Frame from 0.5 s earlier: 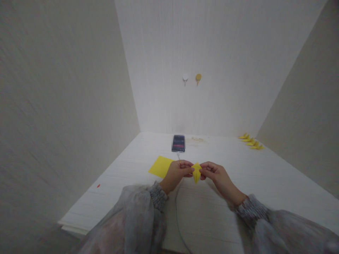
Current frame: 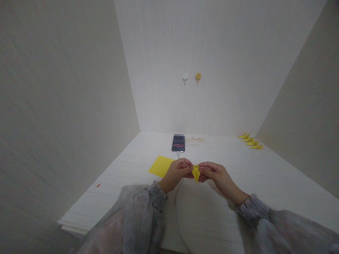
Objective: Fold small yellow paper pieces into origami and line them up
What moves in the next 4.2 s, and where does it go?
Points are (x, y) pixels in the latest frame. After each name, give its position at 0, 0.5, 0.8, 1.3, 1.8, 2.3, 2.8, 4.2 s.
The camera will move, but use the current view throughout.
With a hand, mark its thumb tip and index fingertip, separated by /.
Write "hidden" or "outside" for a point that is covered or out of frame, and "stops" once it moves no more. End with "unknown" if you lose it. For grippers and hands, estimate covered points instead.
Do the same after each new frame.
partly folded yellow origami paper: (196, 173) (197, 176) (197, 173) (196, 173) (198, 176) (196, 179) (197, 180) (198, 174)
left hand: (194, 169)/(192, 167) (195, 170)/(194, 169) (196, 171)/(192, 165) (196, 172)/(191, 164) (197, 172)/(191, 163) (197, 173)/(187, 165) (195, 173)/(185, 164) (196, 174)/(195, 167)
right hand: (200, 169)/(197, 167) (201, 171)/(199, 171) (202, 169)/(198, 166) (200, 170)/(197, 174) (201, 171)/(200, 178) (197, 171)/(198, 178) (198, 172)/(199, 179) (200, 168)/(199, 170)

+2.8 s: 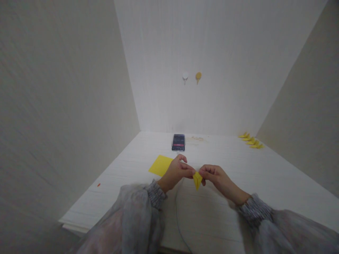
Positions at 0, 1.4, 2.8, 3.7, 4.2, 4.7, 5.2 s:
partly folded yellow origami paper: (198, 179) (198, 173) (196, 166) (199, 166) (198, 167) (198, 170) (198, 172)
left hand: (196, 172)/(185, 163) (197, 173)/(196, 166) (193, 162)/(192, 165) (197, 167)/(190, 160) (194, 166)/(195, 163) (193, 162)/(196, 165) (195, 163)/(197, 167)
right hand: (199, 171)/(200, 178) (201, 167)/(199, 169) (201, 168)/(199, 161) (204, 163)/(201, 161) (203, 167)/(200, 164) (200, 180)/(195, 168) (201, 181)/(196, 170)

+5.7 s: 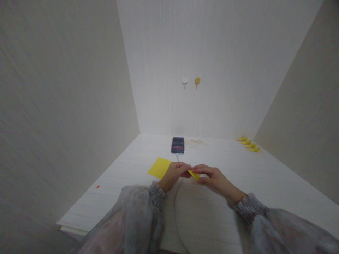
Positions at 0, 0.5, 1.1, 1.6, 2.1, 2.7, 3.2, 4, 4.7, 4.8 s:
left hand: (192, 166)/(194, 170) (191, 167)/(195, 174) (194, 171)/(194, 171) (198, 177)/(192, 161) (194, 168)/(190, 161) (197, 173)/(194, 168) (197, 178)/(196, 170) (193, 166)/(200, 173) (196, 171)/(199, 174) (196, 172)/(200, 174)
right hand: (197, 182)/(193, 173) (197, 177)/(194, 176) (199, 176)/(193, 165) (198, 174)/(194, 168) (199, 170)/(195, 167) (198, 170)/(195, 172) (197, 172)/(194, 171) stops

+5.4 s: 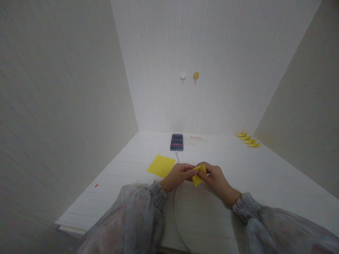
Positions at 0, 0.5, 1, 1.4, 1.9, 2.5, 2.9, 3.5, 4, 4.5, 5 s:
left hand: (198, 171)/(202, 171) (196, 169)/(198, 172) (198, 174)/(200, 176) (197, 170)/(199, 174) (197, 171)/(199, 176) (197, 172)/(199, 175) (197, 171)/(200, 174) (201, 177)/(202, 173) (199, 174)/(199, 175) stops
right hand: (198, 170)/(196, 171) (198, 168)/(196, 169) (201, 165)/(196, 168) (197, 167)/(195, 167) (198, 166)/(194, 168) (198, 166)/(193, 167) (198, 165)/(193, 167) (200, 165)/(195, 166) (199, 166)/(194, 168) (202, 163)/(196, 165) (199, 168)/(194, 168)

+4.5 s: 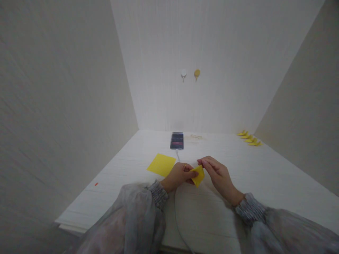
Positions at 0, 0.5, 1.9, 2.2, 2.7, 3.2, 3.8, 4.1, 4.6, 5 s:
partly folded yellow origami paper: (198, 176) (197, 177) (197, 176) (198, 176) (200, 175) (200, 175) (199, 175) (200, 175) (193, 164) (195, 163)
left hand: (199, 173)/(197, 175) (199, 175)/(198, 174) (199, 174)/(197, 175) (200, 175)/(197, 175) (199, 170)/(200, 175) (199, 168)/(200, 176) (198, 168)/(199, 174) (201, 172)/(202, 176) (193, 161)/(193, 164) (194, 161)/(195, 162)
right hand: (204, 162)/(197, 164) (200, 167)/(196, 167) (199, 167)/(197, 168) (199, 166)/(196, 168) (203, 163)/(200, 167) (204, 162)/(201, 167) (198, 166)/(197, 170) (201, 164)/(200, 171) (196, 165)/(196, 163) (194, 169)/(195, 164)

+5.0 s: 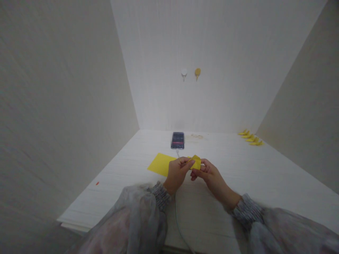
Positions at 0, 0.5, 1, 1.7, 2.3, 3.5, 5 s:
partly folded yellow origami paper: (195, 163) (193, 164) (190, 162) (191, 162) (195, 171) (198, 175) (196, 176)
left hand: (194, 161)/(195, 162) (193, 161)/(193, 161) (192, 160)/(191, 160) (192, 158)/(196, 162) (199, 168)/(200, 172) (199, 173)/(195, 181) (198, 176)/(199, 179)
right hand: (194, 169)/(195, 164) (193, 169)/(196, 165) (193, 170)/(193, 161) (195, 170)/(193, 163) (199, 165)/(196, 162) (202, 166)/(199, 164) (199, 165)/(199, 171)

